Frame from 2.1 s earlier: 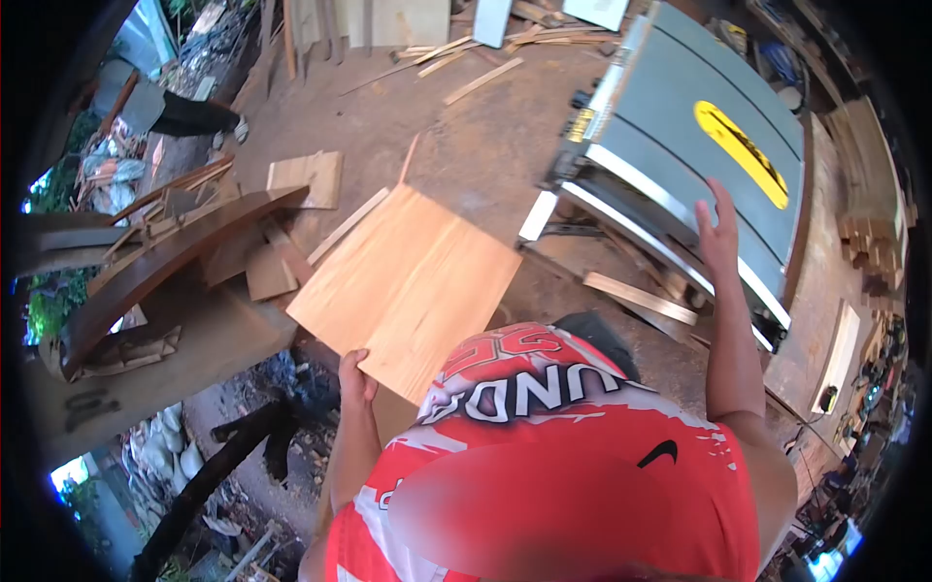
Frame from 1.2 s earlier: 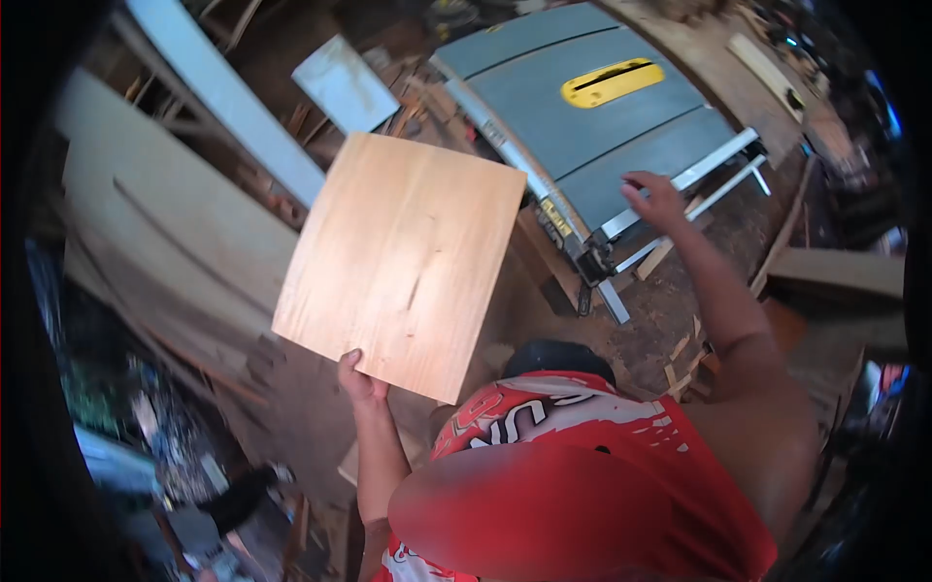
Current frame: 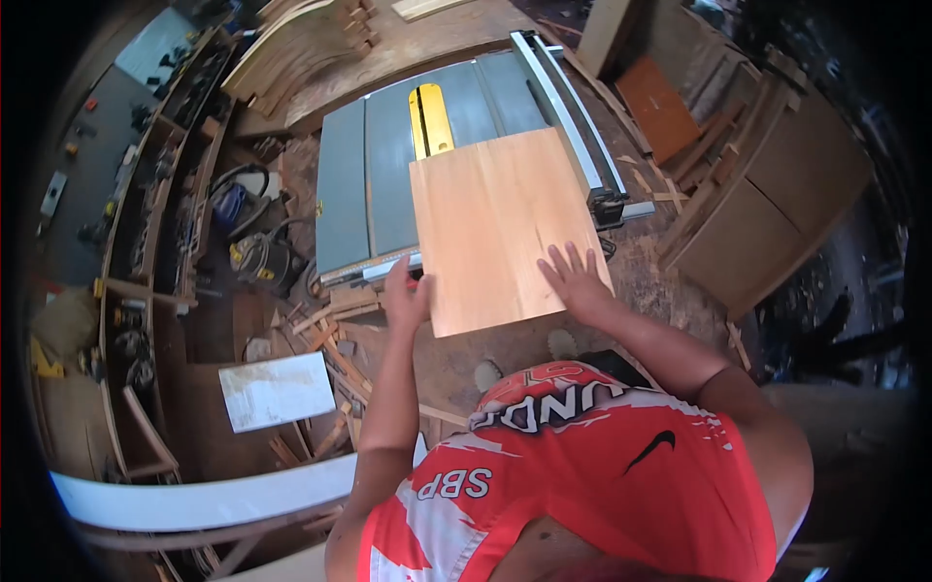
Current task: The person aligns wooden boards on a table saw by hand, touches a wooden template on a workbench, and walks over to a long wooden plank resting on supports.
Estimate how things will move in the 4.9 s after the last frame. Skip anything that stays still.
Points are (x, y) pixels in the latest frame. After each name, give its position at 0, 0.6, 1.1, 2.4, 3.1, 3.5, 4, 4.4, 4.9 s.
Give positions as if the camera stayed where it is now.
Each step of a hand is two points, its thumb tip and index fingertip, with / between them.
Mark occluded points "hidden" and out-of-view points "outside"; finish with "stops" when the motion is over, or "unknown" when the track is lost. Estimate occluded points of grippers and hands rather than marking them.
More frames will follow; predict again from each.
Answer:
square light wooden panel: (504, 228) (490, 228) (494, 223) (473, 229) (493, 222) (499, 231) stops
left hand: (424, 277)/(408, 260) (437, 266)/(420, 239) (436, 254)/(420, 225) (421, 306)/(432, 293) (443, 275)/(423, 257) (447, 288)/(429, 261) (421, 299)/(431, 297) (398, 275)/(404, 274) (427, 324)/(427, 332)
right hand: (569, 288)/(545, 260) (498, 239)/(508, 186) unknown

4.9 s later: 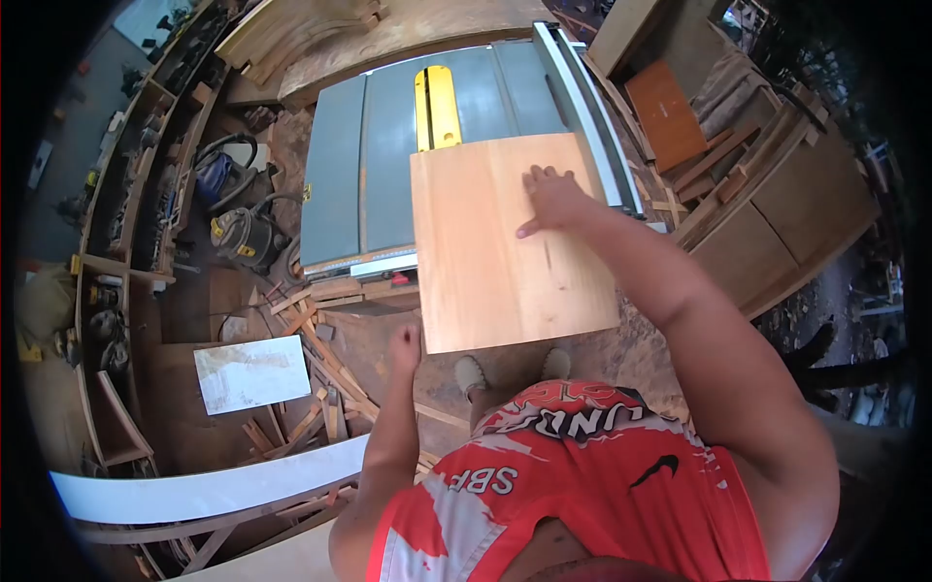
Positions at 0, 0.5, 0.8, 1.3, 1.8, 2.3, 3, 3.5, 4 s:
square light wooden panel: (510, 240) (509, 234) (505, 220) (496, 196) (496, 164) (494, 145) (482, 123) (482, 104) (475, 91)
left hand: (415, 326)/(415, 335) (536, 334)/(535, 284) (529, 318)/(531, 268) (521, 277)/(522, 233) (515, 248)/(516, 203) (515, 216)/(512, 180) (501, 410)/(492, 410) (499, 358)/(491, 355) (409, 304)/(417, 306)
right hand: (525, 234)/(532, 177) (525, 234)/(534, 174) (522, 217)/(534, 163) (526, 199)/(534, 150) (557, 260)/(550, 190) (536, 221)/(542, 170) (529, 188)/(535, 145) (524, 163)/(531, 124) (517, 144)/(526, 111)

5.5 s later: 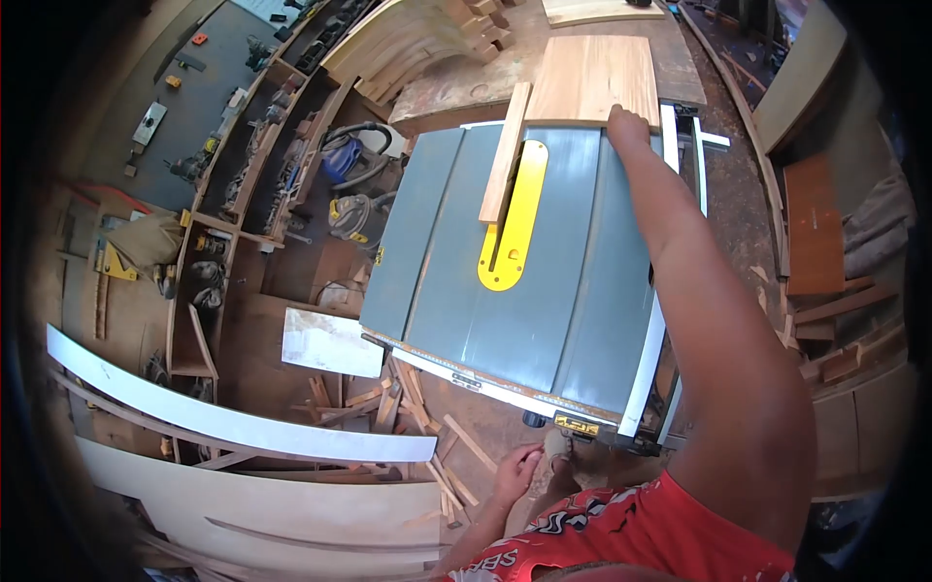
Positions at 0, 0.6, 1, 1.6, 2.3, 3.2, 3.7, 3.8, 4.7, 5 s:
square light wooden panel: (593, 80) (596, 61) stops
narrow wooden offcut strip: (505, 150) (505, 150) (505, 150) (505, 150) (505, 150) (495, 155) outside outside (746, 234) (712, 271)
left hand: (536, 452)/(540, 449) (626, 366)/(625, 364) (620, 364)/(621, 356) (829, 321)/(824, 298) (839, 292)/(834, 279) (513, 93)/(497, 84) outside outside (753, 254)/(735, 260) (719, 269)/(709, 259)
right hand: (610, 119)/(614, 110) (638, 220)/(631, 205) (757, 448)/(778, 424) (780, 501)/(780, 496) (807, 466)/(805, 462) (827, 236)/(828, 237) (785, 97)/(779, 81) (778, 79)/(771, 53) (790, 187)/(778, 176) (757, 210)/(736, 201)

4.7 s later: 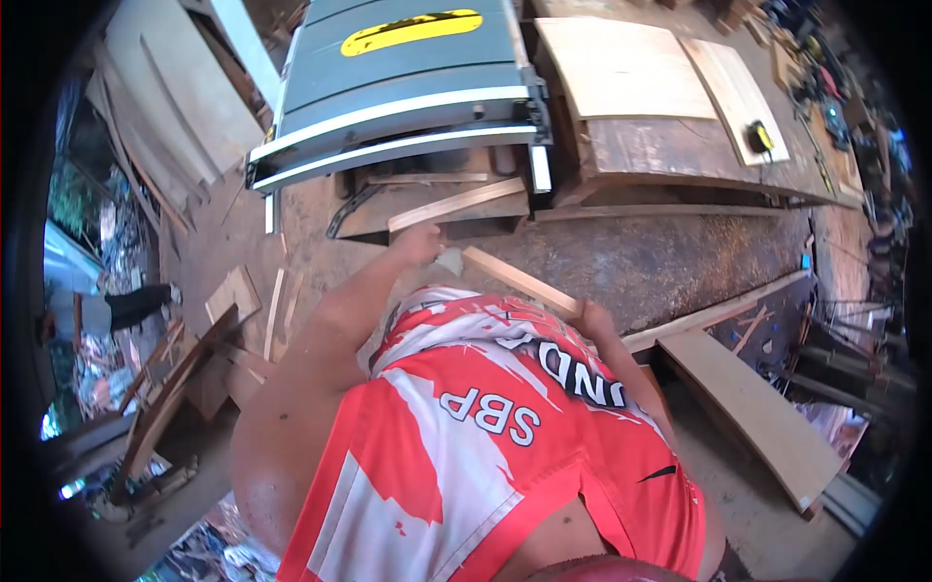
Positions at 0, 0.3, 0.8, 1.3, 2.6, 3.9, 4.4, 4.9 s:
square light wooden panel: (623, 68) (623, 68) (623, 68) (623, 68) (635, 65) (768, 122) (734, 105) (745, 103)
narrow wooden offcut strip: (521, 281) (468, 244) (466, 199) stops
yellow and black tape measure: (759, 138) (759, 138) (759, 138) (759, 138) (702, 146) (677, 133) stops
left hand: (444, 246)/(438, 230) (361, 167)/(364, 154) (347, 117)/(350, 111) (400, 111)/(397, 99) (590, 27)/(583, 39) (755, 170)/(769, 168) (548, 96)/(539, 83) (550, 79)/(534, 79)
right hand: (568, 320)/(580, 305) (523, 269)/(528, 243) (471, 232)/(476, 216) (579, 262)/(591, 254) (698, 159)/(711, 133) (798, 171)/(784, 156) (784, 148)/(782, 157) (765, 150)/(776, 167)

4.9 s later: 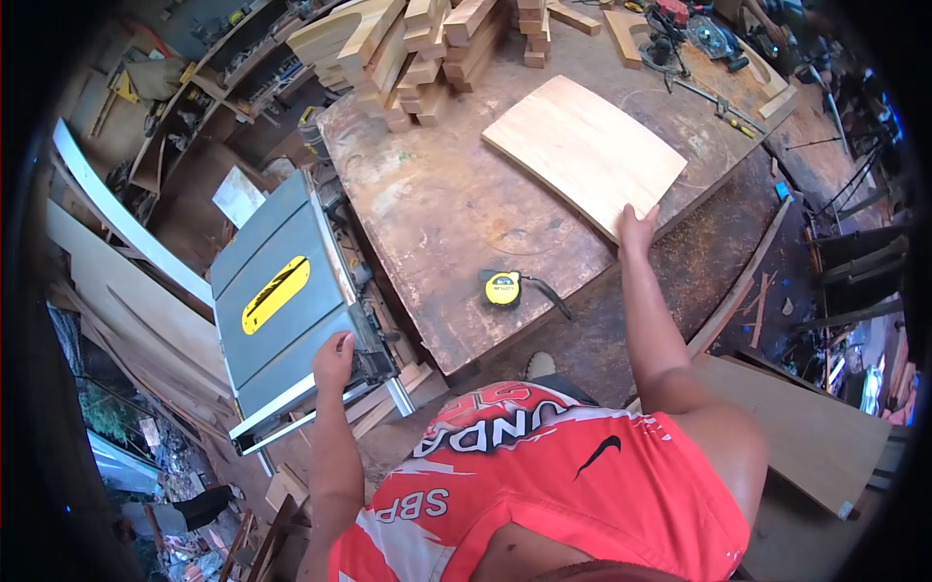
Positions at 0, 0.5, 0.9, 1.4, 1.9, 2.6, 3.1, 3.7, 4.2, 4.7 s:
left hand: (352, 337)/(347, 336) (351, 336)/(346, 334) (350, 336)/(346, 335) (350, 338)/(347, 338) (351, 340)/(350, 342) (354, 365)/(354, 349) (357, 363)/(356, 347) (361, 350)/(357, 338) (361, 347)/(356, 336) (358, 359)/(354, 347)
right hand: (626, 206)/(656, 205) (590, 222)/(626, 190) (601, 231)/(617, 204) (600, 232)/(616, 205) (607, 236)/(624, 210) (559, 481)/(576, 478) (552, 475)/(575, 462) (585, 507)/(601, 498) (586, 496)/(604, 487) (569, 485)/(587, 476)

